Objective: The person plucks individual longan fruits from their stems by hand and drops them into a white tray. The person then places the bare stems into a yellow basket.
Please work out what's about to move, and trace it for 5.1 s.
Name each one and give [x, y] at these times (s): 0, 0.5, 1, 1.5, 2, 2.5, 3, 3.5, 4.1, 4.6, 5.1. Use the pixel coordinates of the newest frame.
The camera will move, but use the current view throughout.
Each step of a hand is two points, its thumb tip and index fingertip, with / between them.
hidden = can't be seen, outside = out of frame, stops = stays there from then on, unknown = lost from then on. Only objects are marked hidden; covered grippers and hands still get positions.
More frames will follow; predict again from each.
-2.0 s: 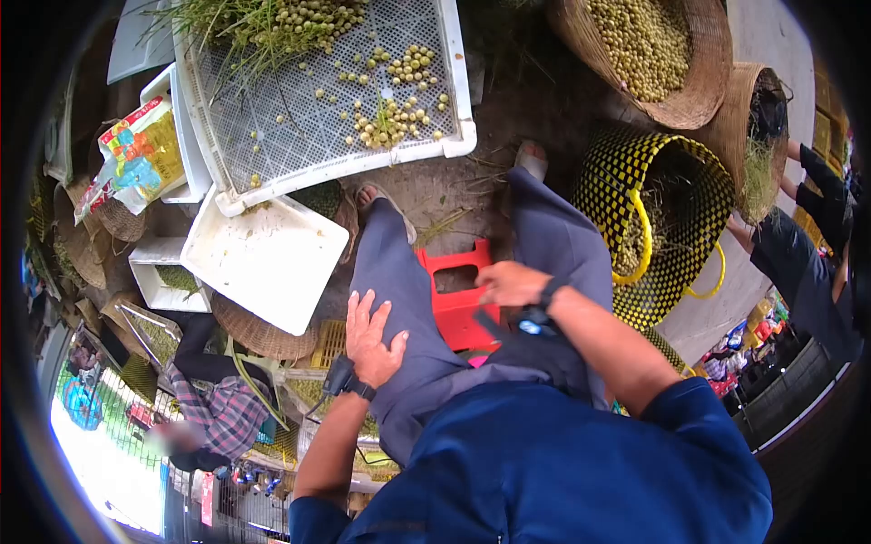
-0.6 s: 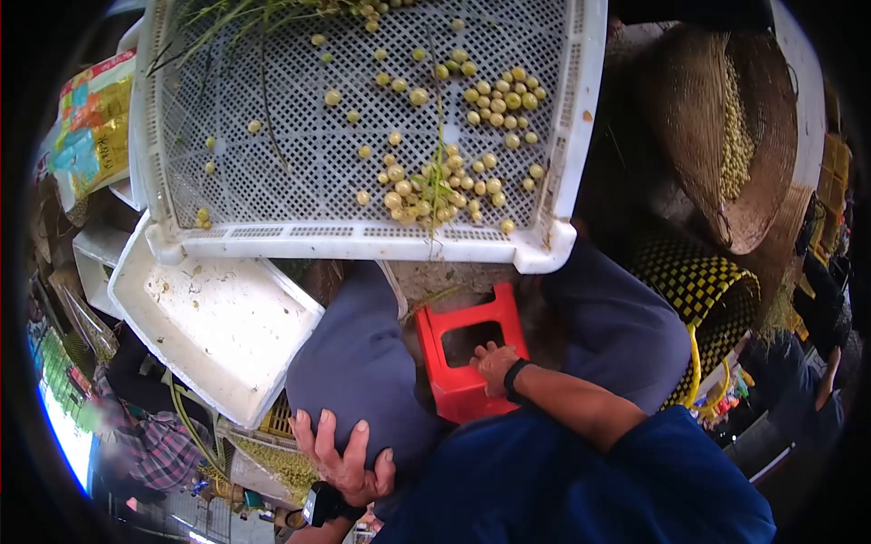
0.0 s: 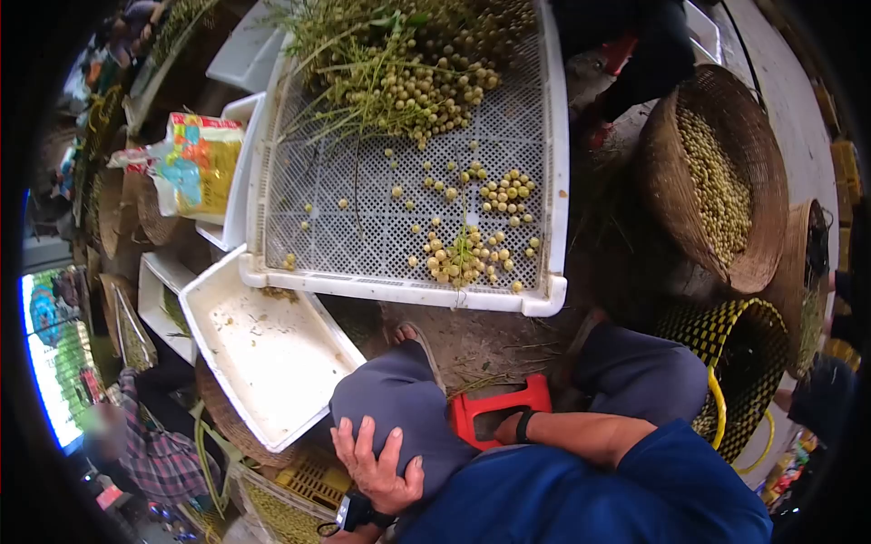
small longan sprig: [463, 254] [463, 254] [483, 265] [515, 278] [510, 284] [480, 260] [473, 251] [480, 293] [470, 285] [483, 279] [466, 262]
left hand: [413, 459]/[396, 433] [346, 409]/[320, 372] [380, 400]/[377, 365] [475, 389]/[469, 353] [439, 337]/[445, 307] [467, 239]/[462, 261] [464, 234]/[470, 241] [486, 250]/[491, 271] [470, 246]/[468, 271] [483, 240]/[481, 262] [433, 213]/[445, 219]
right hand: [500, 442]/[499, 438] [461, 377]/[476, 376] [498, 300]/[497, 298] [543, 325]/[532, 328] [541, 345]/[533, 335] [492, 310]/[506, 314] [540, 256]/[536, 232] [537, 249]/[512, 262] [496, 256]/[490, 258] [520, 251]/[515, 250] [539, 225]/[516, 237]

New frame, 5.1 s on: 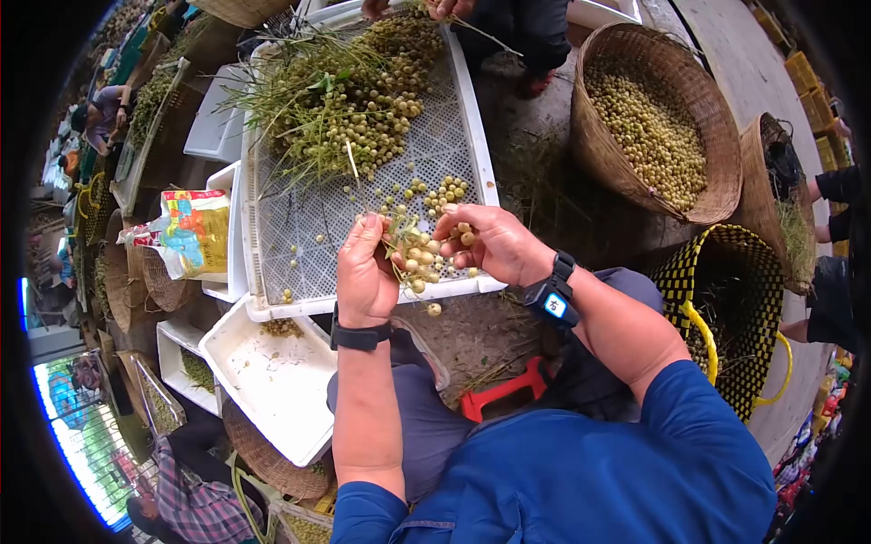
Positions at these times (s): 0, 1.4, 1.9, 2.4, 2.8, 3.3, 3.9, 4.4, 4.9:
small longan sprig: [414, 254] [416, 251] [396, 240] [390, 231] [398, 232] [389, 226] [354, 225] [340, 223] hidden
left hand: [369, 219]/[379, 221] [380, 224]/[385, 231] [363, 223]/[370, 229] [359, 223]/[366, 225] [366, 223]/[375, 226] [354, 223]/[363, 229] [327, 227]/[339, 227] [312, 230]/[326, 225] [437, 278]/[441, 273]
right hand: [452, 209]/[440, 223] [425, 223]/[428, 225] [427, 239]/[428, 201] [437, 220]/[432, 233] [434, 214]/[414, 253] [430, 235]/[423, 234] [449, 204]/[437, 214] [452, 208]/[445, 219] [448, 302]/[439, 278]

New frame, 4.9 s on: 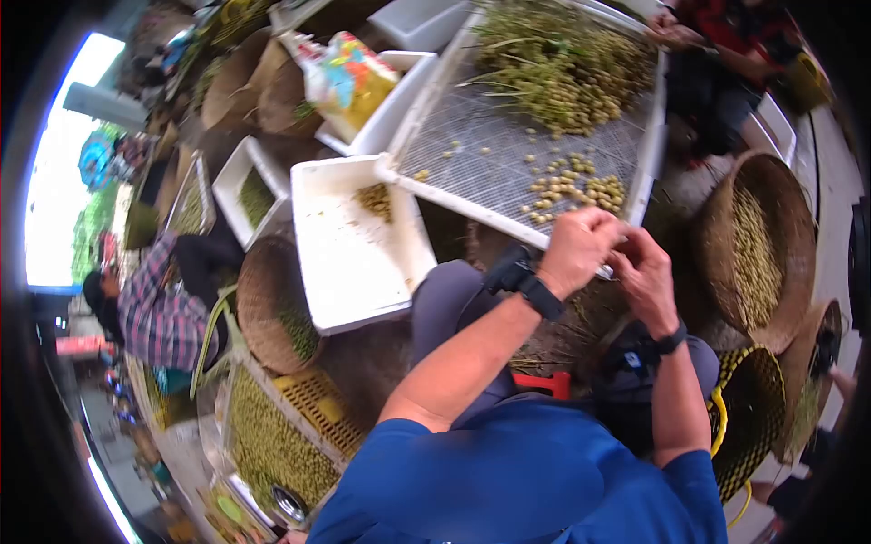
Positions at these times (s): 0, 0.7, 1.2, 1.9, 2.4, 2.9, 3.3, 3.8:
left hand: [619, 224]/[614, 226] [319, 300]/[307, 296] [329, 310]/[323, 302] [258, 348]/[300, 325] outside [304, 314]/[383, 307] [520, 141]/[501, 135] [549, 153]/[536, 149]
right hand: [608, 250]/[610, 229] [700, 312]/[714, 296] [682, 312]/[686, 305] [627, 277]/[626, 266] [606, 322]/[608, 306] [617, 302]/[621, 283] [631, 274]/[633, 262] [619, 264]/[623, 254]

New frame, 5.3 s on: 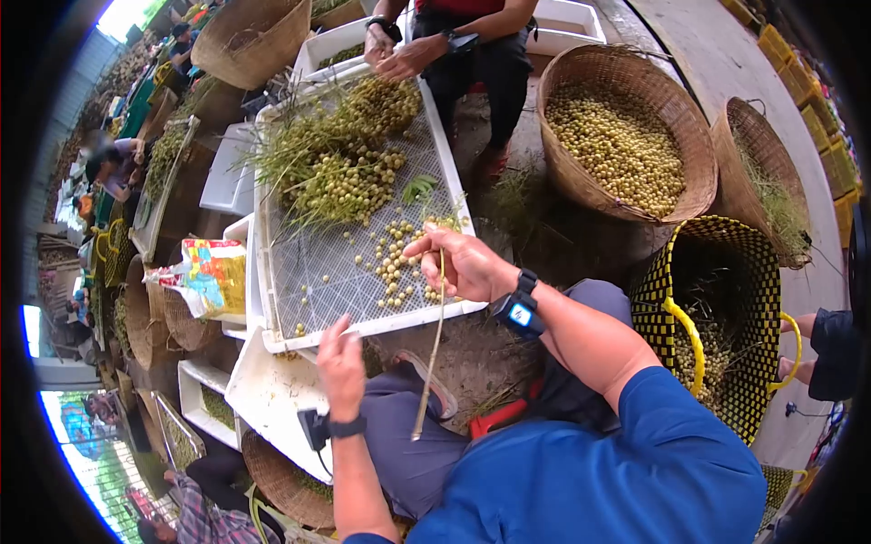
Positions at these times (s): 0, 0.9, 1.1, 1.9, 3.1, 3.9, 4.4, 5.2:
long-stemmed longan sprig: [437, 252] [379, 286] [383, 285] [391, 287] [382, 280] [379, 290] [407, 289] [491, 320]
left hand: [352, 337]/[347, 317] [372, 279]/[386, 277] [366, 277]/[382, 275] [369, 277]/[384, 275] [396, 281]/[404, 288] [369, 280]/[381, 279] [382, 280]/[393, 278] [488, 295]/[489, 307]
right hand: [433, 224]/[410, 256] [471, 225]/[464, 239] [445, 251]/[434, 266] [416, 273]/[412, 280] [406, 288]/[419, 296] [402, 292]/[406, 301] [401, 298]/[408, 307] [485, 242]/[478, 249]

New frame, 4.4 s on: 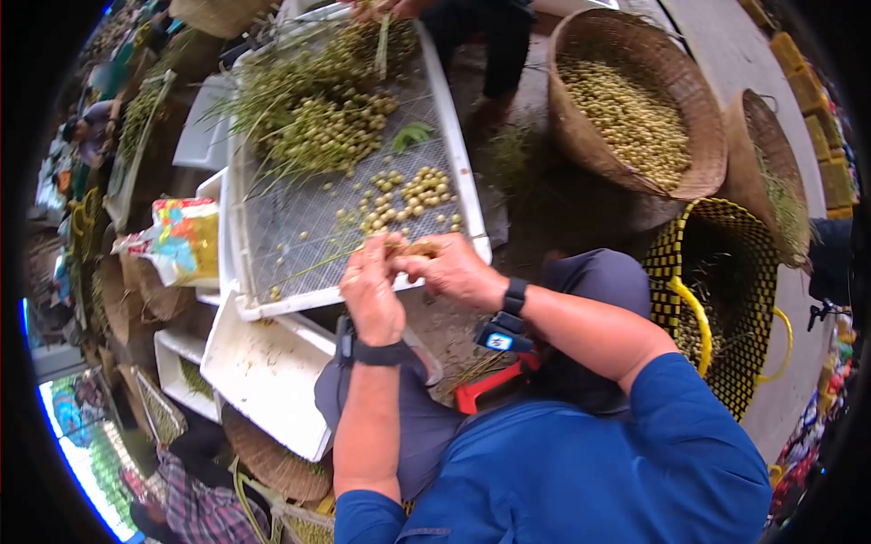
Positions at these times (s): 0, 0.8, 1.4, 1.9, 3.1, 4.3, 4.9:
long-stemmed longan sprig: [401, 250] [494, 288] hidden hidden hidden hidden hidden
large bunch of longan branches: hidden hidden [317, 136] [317, 136] [368, 202] [362, 226] [306, 213]
dense longan cluster on a green stem: hidden hidden hidden hidden [379, 110] [354, 124] [406, 224]
left hand: [372, 240]/[384, 237] [492, 260]/[492, 272] [385, 262]/[397, 254] [278, 190]/[299, 207] [325, 190]/[326, 189] [309, 225]/[313, 226] [341, 237]/[330, 224]
right hand: [395, 261]/[402, 271] [505, 199]/[495, 208] [397, 197]/[399, 186] [423, 244]/[425, 237] [456, 247]/[453, 235] [370, 178]/[358, 166] [400, 168]/[409, 168]

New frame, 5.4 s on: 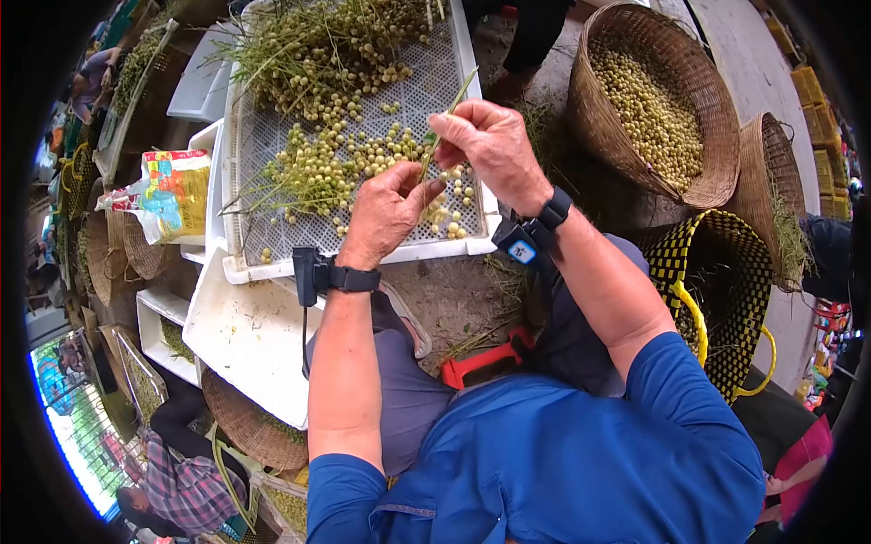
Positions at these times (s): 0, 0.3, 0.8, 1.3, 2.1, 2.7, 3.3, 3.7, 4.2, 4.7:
dense longan cluster on a green stem: [433, 190] [434, 200] [433, 233] [424, 228] [418, 224] [409, 223] [429, 214] [418, 206] [401, 210] [416, 243]
left hand: [436, 186]/[428, 175] [425, 178]/[415, 163] [427, 181]/[425, 205] [378, 160]/[399, 185] [396, 164]/[404, 168] [381, 156]/[383, 168] [422, 165]/[426, 166] [399, 156]/[402, 160] [370, 161]/[374, 164] [397, 195]/[401, 197]
right hand: [436, 120]/[441, 135] [455, 114]/[456, 125] [461, 130]/[455, 132] [451, 163]/[426, 176] [425, 183]/[428, 187] [451, 146]/[440, 141] [449, 144]/[434, 154] [438, 156]/[423, 153] [439, 142]/[425, 152] [439, 128]/[422, 144]

